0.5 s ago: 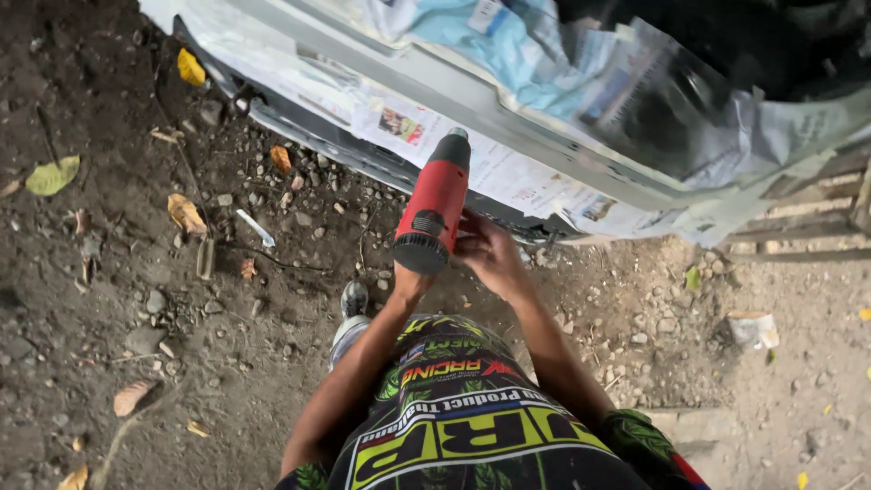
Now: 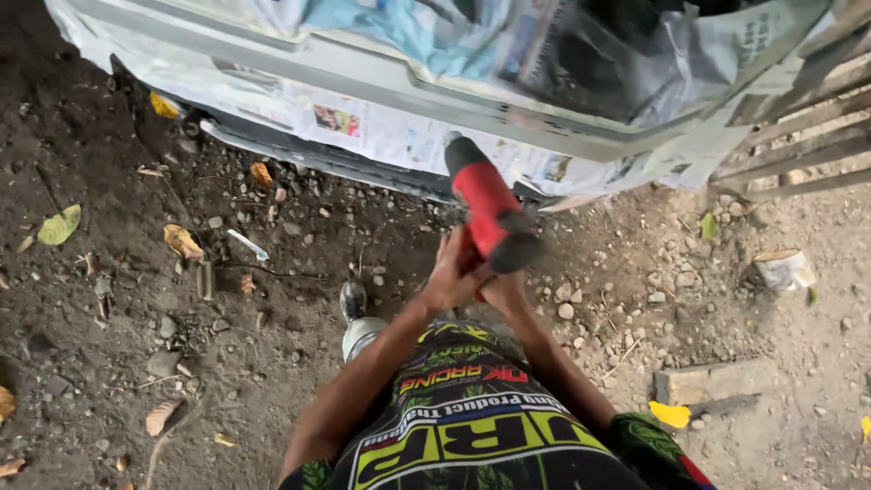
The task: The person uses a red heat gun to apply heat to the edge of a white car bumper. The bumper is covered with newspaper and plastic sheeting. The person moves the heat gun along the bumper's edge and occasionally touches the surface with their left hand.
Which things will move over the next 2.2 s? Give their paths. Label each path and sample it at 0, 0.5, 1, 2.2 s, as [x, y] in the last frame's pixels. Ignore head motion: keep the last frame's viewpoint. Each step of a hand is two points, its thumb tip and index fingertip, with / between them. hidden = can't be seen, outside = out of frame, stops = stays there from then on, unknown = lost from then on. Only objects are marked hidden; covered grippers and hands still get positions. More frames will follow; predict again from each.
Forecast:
red heat gun: [487, 204] [602, 244] [622, 249] [675, 244]
left hand: [487, 264]/[471, 218] [384, 101]/[381, 106] [416, 75]/[433, 78] [568, 180]/[551, 135]
right hand: [476, 258]/[481, 234] [571, 285]/[575, 268] [590, 290]/[589, 278] [623, 272]/[628, 258]

